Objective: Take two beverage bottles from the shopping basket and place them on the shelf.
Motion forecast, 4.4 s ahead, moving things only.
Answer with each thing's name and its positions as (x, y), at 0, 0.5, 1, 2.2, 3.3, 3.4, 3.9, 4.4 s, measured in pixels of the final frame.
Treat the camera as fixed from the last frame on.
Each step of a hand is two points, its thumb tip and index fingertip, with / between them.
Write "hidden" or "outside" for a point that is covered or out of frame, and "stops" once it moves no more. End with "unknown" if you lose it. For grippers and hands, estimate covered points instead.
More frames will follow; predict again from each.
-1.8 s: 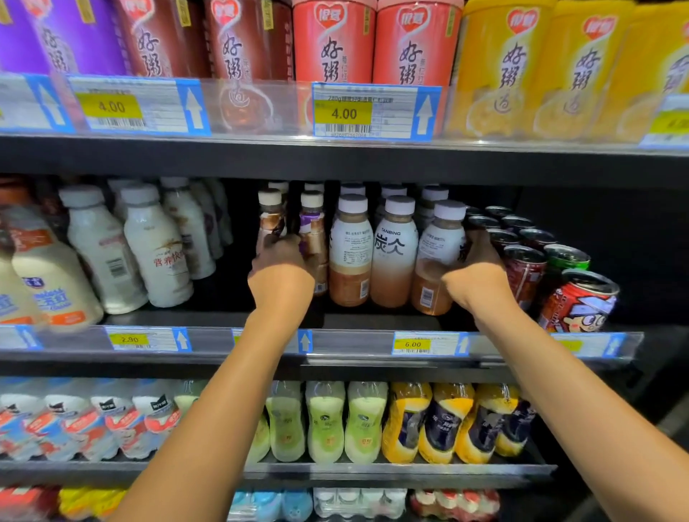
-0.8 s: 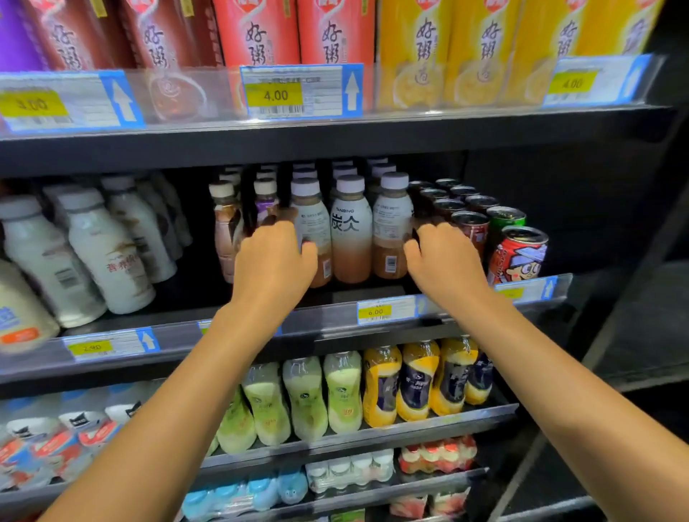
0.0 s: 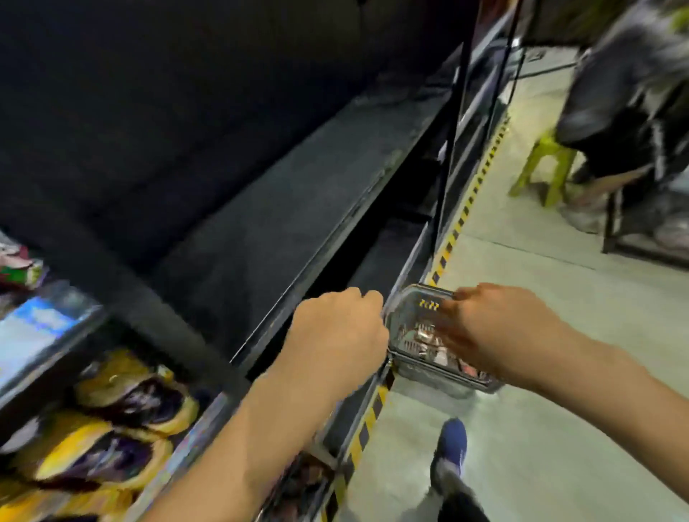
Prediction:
brown Nescafe coffee bottle: hidden (423, 348) (423, 348) (435, 335) (477, 179) (471, 173) (379, 175) (141, 464)
white and orange Tanbing coffee bottle: hidden (468, 355) (468, 355) (473, 335) (520, 180) (515, 168) (423, 150) (256, 305)
left hand: (383, 302)/(375, 308) (459, 281)/(455, 286) (439, 330)/(435, 332) (447, 331)/(440, 333) (497, 166)/(488, 166) (490, 158)/(479, 161) (391, 143)/(379, 155) (148, 379)/(129, 402)
right hand: (428, 322)/(433, 314) (516, 283)/(515, 283) (480, 339)/(476, 336) (465, 330)/(477, 334) (505, 169)/(515, 168) (498, 156)/(507, 155) (405, 143)/(404, 138) (208, 331)/(185, 293)

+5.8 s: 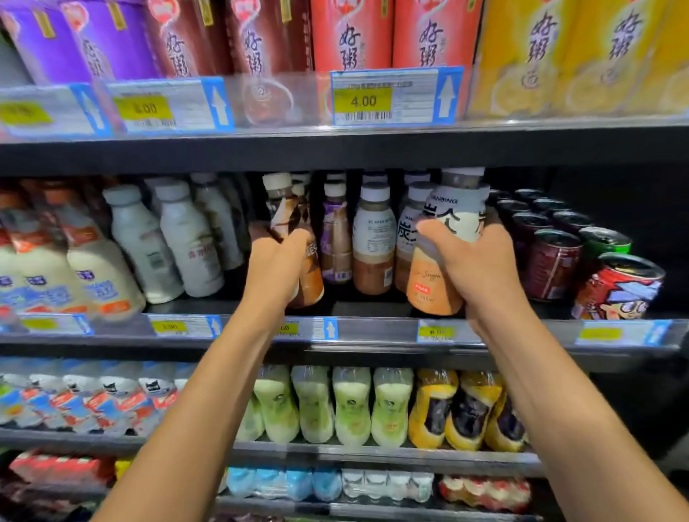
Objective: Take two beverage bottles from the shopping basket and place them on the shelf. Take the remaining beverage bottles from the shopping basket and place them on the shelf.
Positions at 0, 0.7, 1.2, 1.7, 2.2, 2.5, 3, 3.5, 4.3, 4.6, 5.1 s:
white and orange Tanbing coffee bottle: (447, 243) (427, 259) (422, 259) (426, 268) stops
left hand: (306, 232)/(298, 249) (320, 252)/(285, 238) (311, 255)/(280, 240) (318, 225)/(313, 241) outside outside outside outside outside outside outside
right hand: (419, 223)/(428, 230) (397, 259)/(418, 262) (382, 255)/(421, 256) (484, 269)/(487, 270) outside outside outside outside outside outside outside

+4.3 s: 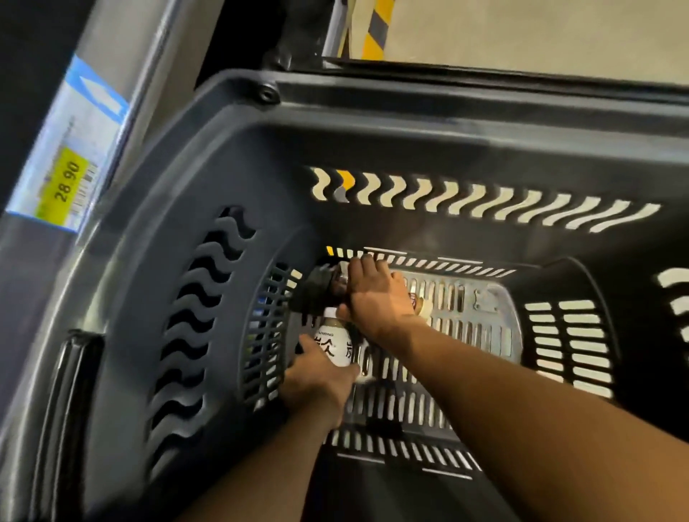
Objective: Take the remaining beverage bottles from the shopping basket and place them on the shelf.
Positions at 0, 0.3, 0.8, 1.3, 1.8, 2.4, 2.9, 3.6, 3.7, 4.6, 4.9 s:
white and orange Tanbing latte bottle: (333, 350) (318, 353) (346, 411) hidden hidden hidden hidden hidden hidden hidden hidden
brown Nescafe coffee bottle: (371, 295) (387, 303) (526, 367) hidden hidden hidden hidden hidden hidden hidden hidden
left hand: (355, 365)/(309, 344) (344, 364)/(301, 350) (412, 417)/(314, 378) unknown
right hand: (341, 302)/(351, 268) (364, 312)/(368, 278) (453, 366)/(491, 317) unknown

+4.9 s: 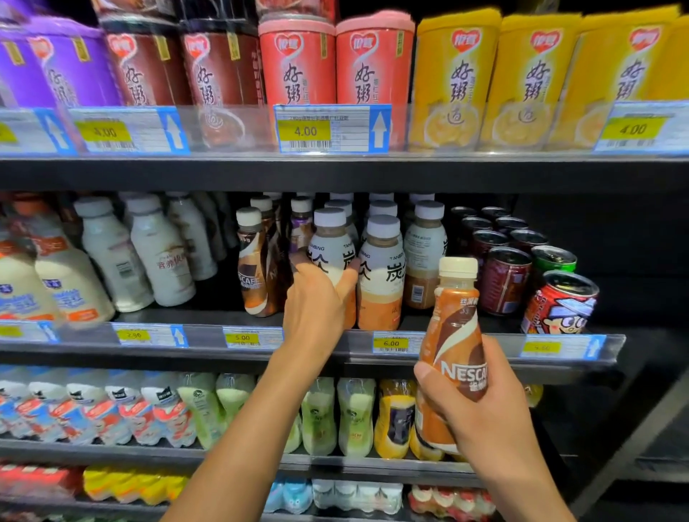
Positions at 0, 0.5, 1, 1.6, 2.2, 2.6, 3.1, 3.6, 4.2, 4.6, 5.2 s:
brown Nescafe coffee bottle: (452, 355) (426, 353) (416, 346) (297, 287) (282, 253) (287, 264) (293, 265) stops
left hand: (350, 263)/(318, 274) (358, 269)/(320, 277) (354, 281)/(314, 285) (254, 338)/(208, 339) (250, 338)/(205, 338) (252, 339)/(208, 337) (250, 336)/(209, 336) (252, 337)/(210, 336) (253, 340)/(210, 340) (290, 303)/(279, 293) (341, 309)/(316, 295)
right hand: (414, 362)/(436, 344) (390, 364)/(411, 352) (378, 355)/(400, 342) (253, 305)/(285, 286) (243, 266)/(286, 254) (254, 279)/(287, 277) (266, 281)/(293, 277) (275, 287)/(293, 280) (279, 280)/(291, 280) (379, 259)/(401, 249) (371, 298)/(401, 267)

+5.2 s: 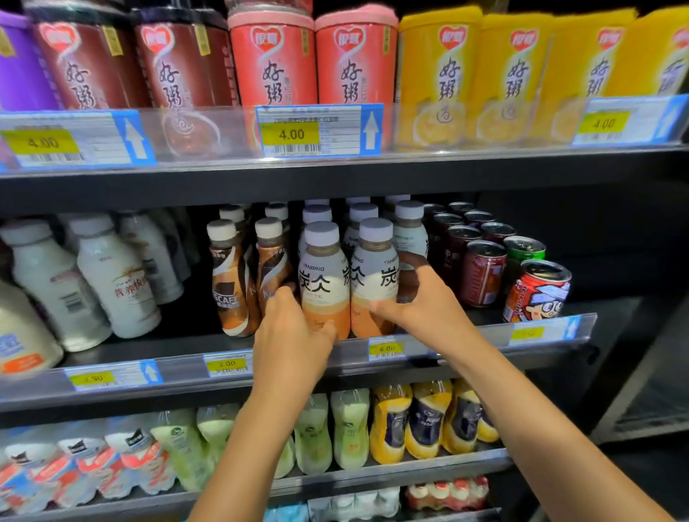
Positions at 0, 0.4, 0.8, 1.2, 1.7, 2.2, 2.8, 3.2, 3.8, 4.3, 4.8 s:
white and orange Tanbing coffee bottle: (375, 279) (403, 277) (420, 276) stops
white and orange Tanbing latte bottle: (324, 282) (352, 280) (366, 278) (377, 276) stops
left hand: (330, 319)/(303, 308) (367, 312)/(329, 305) (389, 305)/(341, 302) (402, 305)/(354, 308) (398, 306)/(351, 305) (395, 306)/(352, 308) (394, 305)/(352, 309) (367, 292)/(336, 294) (243, 324)/(218, 289) (236, 320)/(227, 289) (245, 319)/(221, 291)
right hand: (363, 306)/(388, 270) (384, 307)/(410, 274) (403, 300)/(433, 276) (410, 298)/(442, 278) (408, 299)/(434, 271) (406, 298)/(434, 275) (405, 298)/(436, 277) (412, 254)/(449, 221) (275, 318)/(306, 297) (266, 313)/(296, 305) (259, 310)/(294, 310)

